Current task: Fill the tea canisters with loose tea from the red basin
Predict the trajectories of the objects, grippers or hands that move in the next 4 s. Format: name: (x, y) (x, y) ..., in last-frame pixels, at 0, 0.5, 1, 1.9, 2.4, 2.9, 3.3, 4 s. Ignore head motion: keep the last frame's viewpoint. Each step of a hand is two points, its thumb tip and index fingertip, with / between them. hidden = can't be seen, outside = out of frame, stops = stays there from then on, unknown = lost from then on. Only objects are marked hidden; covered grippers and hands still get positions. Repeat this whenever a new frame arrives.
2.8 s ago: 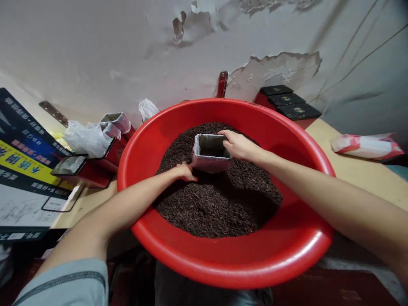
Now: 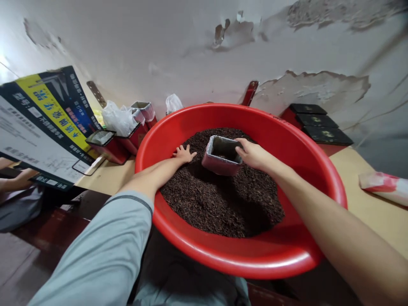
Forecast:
handful of dark loose tea: hidden hidden (198, 145) (244, 123) (228, 127) (226, 121) (231, 122) (234, 140)

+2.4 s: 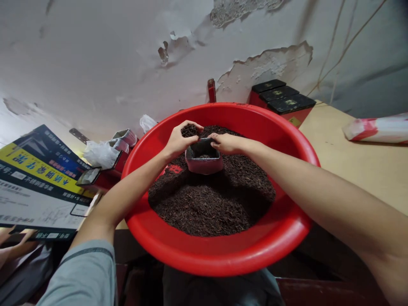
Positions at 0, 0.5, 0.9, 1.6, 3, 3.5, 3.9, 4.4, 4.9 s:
handful of dark loose tea: (190, 131) (187, 126) (191, 126) (202, 140) hidden hidden (205, 128) (207, 126) (206, 132)
left hand: (199, 139)/(199, 130) (204, 123)/(195, 126) (206, 121)/(196, 125) (212, 135)/(210, 125) unknown
right hand: (211, 144)/(207, 140) (212, 144)/(207, 140) (211, 144)/(208, 140) (211, 144)/(208, 139) (211, 145)/(209, 139) (208, 131)/(208, 138) (211, 125)/(213, 141) (210, 131)/(216, 147) (211, 134)/(216, 143)

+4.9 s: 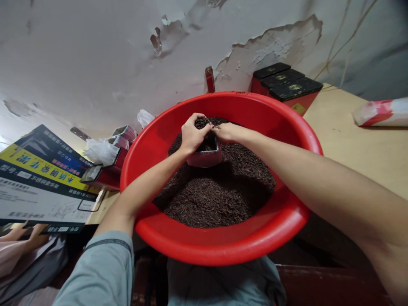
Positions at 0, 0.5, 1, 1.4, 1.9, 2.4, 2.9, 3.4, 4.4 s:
handful of dark loose tea: (202, 124) (204, 131) (206, 138) hidden hidden hidden hidden hidden (172, 143)
left hand: (209, 124)/(206, 120) (208, 135)/(212, 126) (203, 142)/(217, 129) (209, 142)/(213, 126) (200, 140)/(202, 118) (199, 139)/(199, 113) (187, 163)/(180, 161) unknown

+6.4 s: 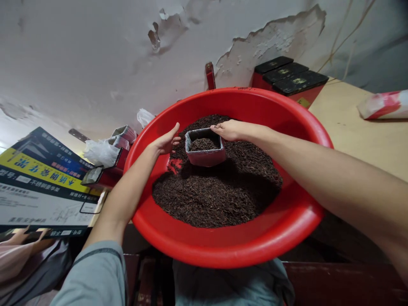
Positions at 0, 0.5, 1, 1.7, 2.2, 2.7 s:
handful of dark loose tea: hidden hidden (180, 158) (208, 118) (212, 129) hidden
right hand: (208, 127)/(214, 136) (206, 128)/(213, 134) (208, 127)/(213, 133) (213, 123)/(218, 128) (216, 131)/(211, 126) (207, 150)/(203, 150)

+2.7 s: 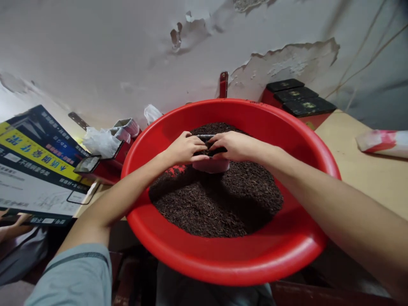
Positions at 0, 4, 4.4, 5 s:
red tea canister with plastic liner: (210, 156) (219, 154) stops

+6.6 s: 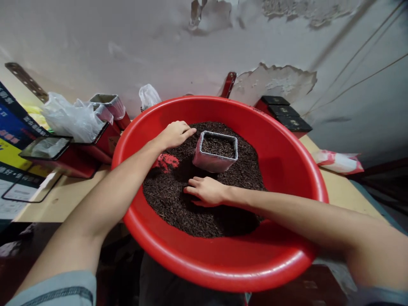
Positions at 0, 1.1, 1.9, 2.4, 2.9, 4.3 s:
left hand: (195, 129)/(192, 135) (211, 156)/(214, 149) (213, 157)/(213, 157) (183, 165)/(179, 160) (180, 180)/(183, 172) (213, 154)/(213, 146)
right hand: (192, 199)/(184, 194) (222, 149)/(214, 150) (227, 150)/(219, 154) (217, 158)/(210, 165) (188, 196)/(188, 194) (224, 145)/(214, 147)

